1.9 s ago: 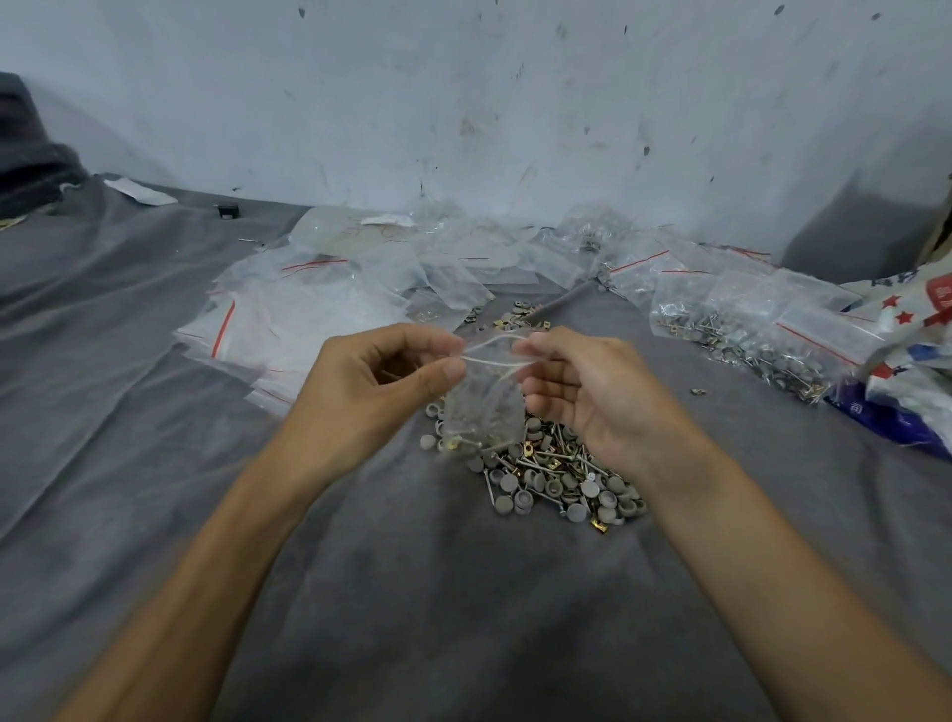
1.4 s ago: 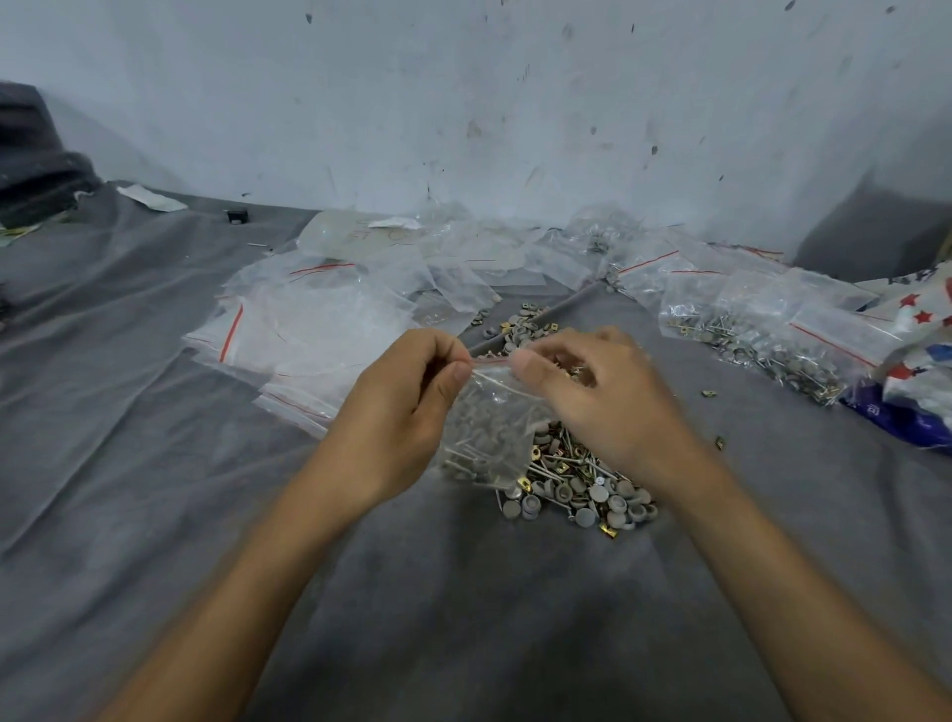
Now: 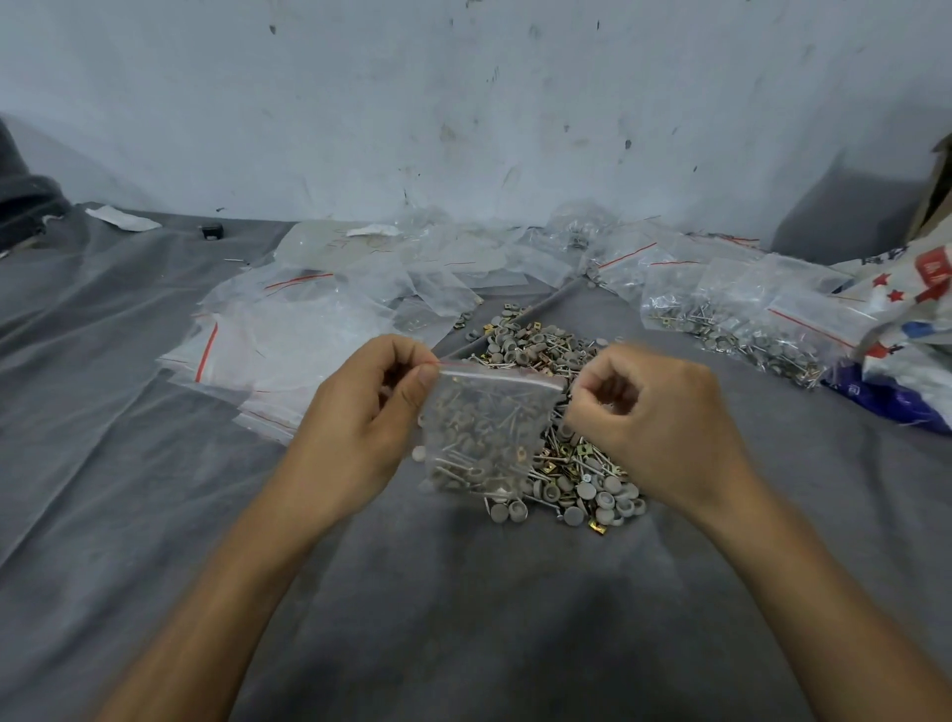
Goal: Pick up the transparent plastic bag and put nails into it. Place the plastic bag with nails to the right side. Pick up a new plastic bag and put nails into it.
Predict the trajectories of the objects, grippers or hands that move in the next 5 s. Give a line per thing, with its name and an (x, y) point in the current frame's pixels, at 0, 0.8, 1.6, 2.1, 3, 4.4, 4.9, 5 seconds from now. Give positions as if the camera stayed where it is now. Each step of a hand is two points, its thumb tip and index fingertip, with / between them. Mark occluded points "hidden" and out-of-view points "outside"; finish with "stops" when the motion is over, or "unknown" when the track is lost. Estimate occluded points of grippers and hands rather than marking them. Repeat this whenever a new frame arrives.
small clear zip bag: (485, 432) (665, 410) (860, 381) stops
small clear zip bag: hidden hidden hidden hidden (482, 438) (448, 401) (455, 413) (455, 415)
left hand: (428, 364)/(433, 375) (379, 360)/(400, 359) (341, 406)/(345, 368) (343, 410)/(314, 346) (479, 417)/(494, 436) (448, 435)/(475, 386) (459, 449)/(463, 404) (453, 455)/(459, 417)
right hand: (579, 401)/(585, 411) (632, 427)/(622, 431) (769, 457)/(772, 435) (693, 495)/(685, 482) (560, 442)/(557, 374) (425, 424)/(429, 408) (437, 435)/(443, 415) (426, 438)/(438, 416)

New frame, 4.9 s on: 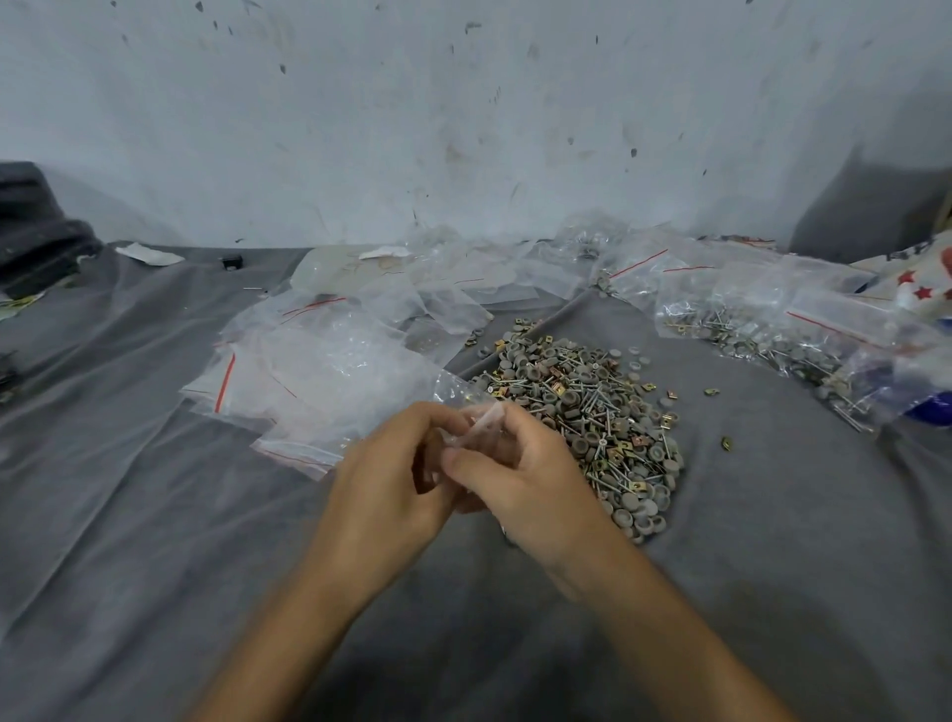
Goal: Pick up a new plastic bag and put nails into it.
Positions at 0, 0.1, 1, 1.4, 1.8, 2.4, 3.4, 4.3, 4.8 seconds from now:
small clear zip bag: (463, 435) (462, 437) (468, 449) (449, 458) (457, 464) (443, 464) (460, 472) (456, 477) (464, 475)
left hand: (468, 471)/(470, 426) (462, 477)/(466, 439) (442, 454)/(464, 430) (464, 452)/(470, 440) (460, 455)/(476, 429) (477, 491)/(511, 457) (462, 471)/(493, 438) stops
right hand: (446, 458)/(451, 437) (435, 462)/(447, 438) (447, 462)/(440, 414) (629, 508)/(629, 492) (631, 518)/(619, 497) (486, 493)/(492, 480) (620, 499)/(614, 486) (499, 475)/(489, 454) (615, 506)/(598, 484)

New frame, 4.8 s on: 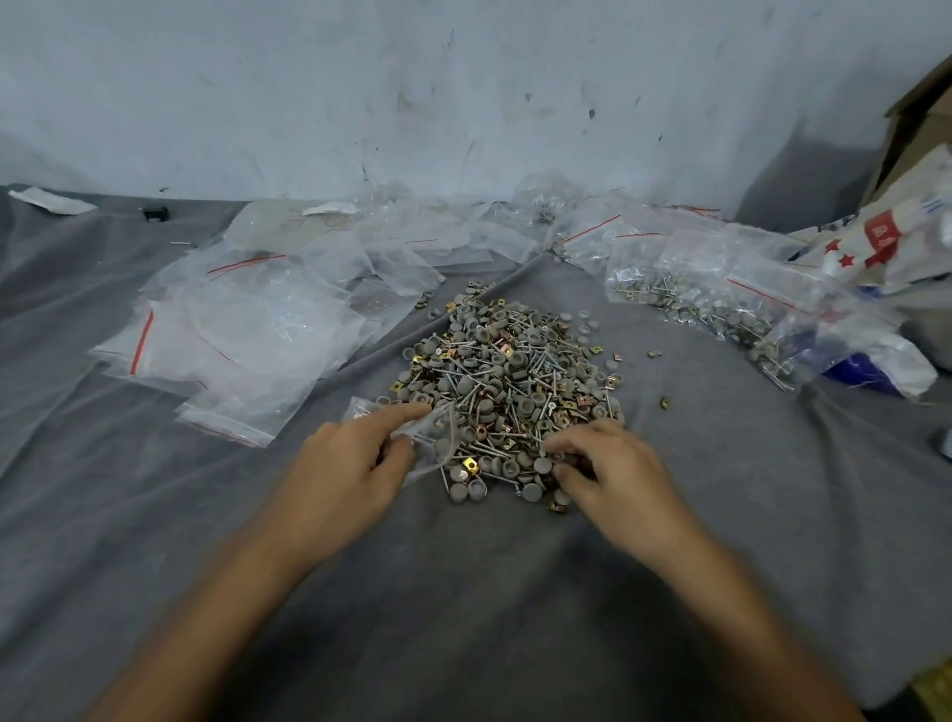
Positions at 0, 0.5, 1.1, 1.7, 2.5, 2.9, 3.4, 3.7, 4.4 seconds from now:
right hand: (557, 463)/(542, 441) (533, 433)/(524, 425) (527, 436)/(525, 437) (492, 441)/(501, 448) (587, 500)/(566, 485) (507, 442)/(501, 445) (502, 398)/(512, 403) (551, 402)/(545, 406) (489, 410)/(483, 410)

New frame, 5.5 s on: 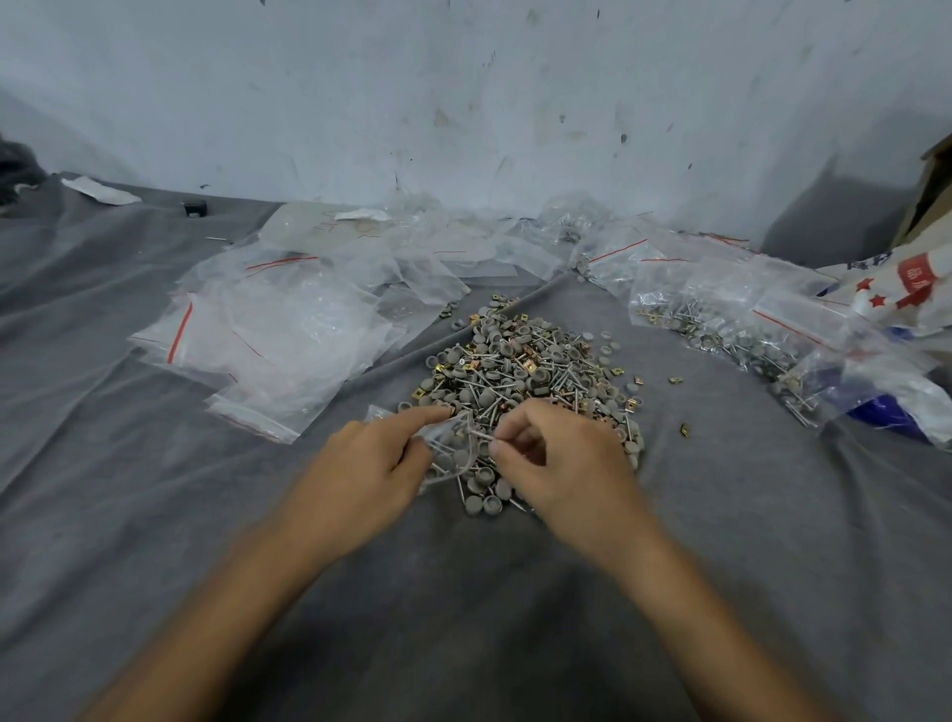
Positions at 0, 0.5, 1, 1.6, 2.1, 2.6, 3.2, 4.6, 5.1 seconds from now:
right hand: (493, 443)/(498, 449) (506, 441)/(508, 447) (504, 442)/(512, 452) (518, 464)/(525, 468) (519, 491)/(529, 501) (458, 460)/(473, 469) (515, 457)/(524, 472) (526, 401)/(526, 404) (531, 400)/(532, 402)

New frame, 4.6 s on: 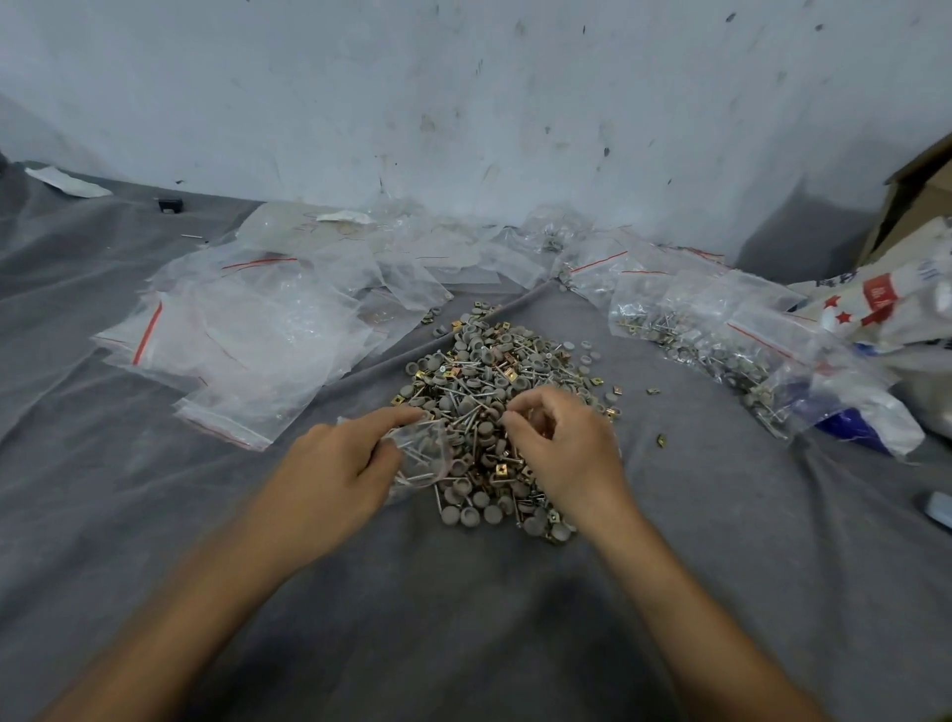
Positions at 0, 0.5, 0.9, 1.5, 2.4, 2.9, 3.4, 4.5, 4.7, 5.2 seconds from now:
small clear zip bag: (402, 456) (404, 453) (400, 456) (399, 477) (407, 467) stops
left hand: (390, 429)/(429, 402) (395, 429)/(433, 400) (393, 433)/(433, 405) (359, 479)/(351, 475) (457, 491)/(431, 429) (398, 443)/(411, 436) (395, 444)/(413, 431) (393, 439)/(417, 424) stops
right hand: (509, 408)/(509, 412) (514, 407)/(514, 409) (435, 454)/(430, 448) (459, 490)/(439, 499) (472, 497)/(427, 442) (534, 463)/(528, 455) (528, 464)/(522, 459) (481, 458)/(465, 446) (472, 457)/(462, 443) (469, 463)/(466, 450)

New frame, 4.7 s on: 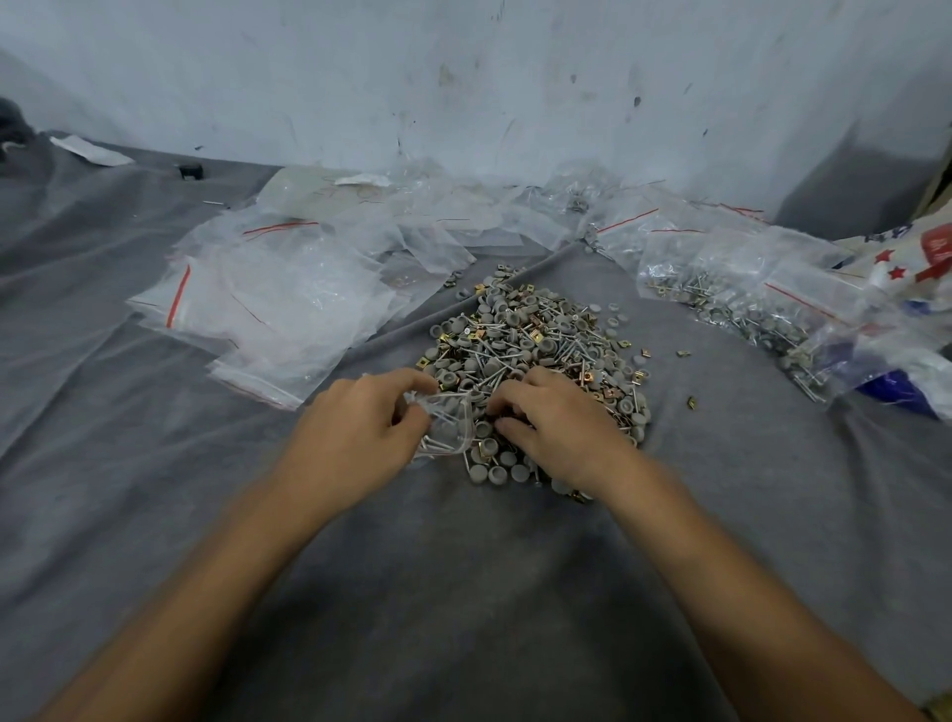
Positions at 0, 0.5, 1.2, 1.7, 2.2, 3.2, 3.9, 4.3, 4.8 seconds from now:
right hand: (497, 418)/(486, 404) (494, 424)/(490, 411) (443, 423)/(439, 416) (492, 417)/(486, 414) (495, 406)/(495, 409) (526, 419)/(551, 436) (441, 413)/(442, 415) (504, 401)/(494, 399) (493, 403)/(503, 408)

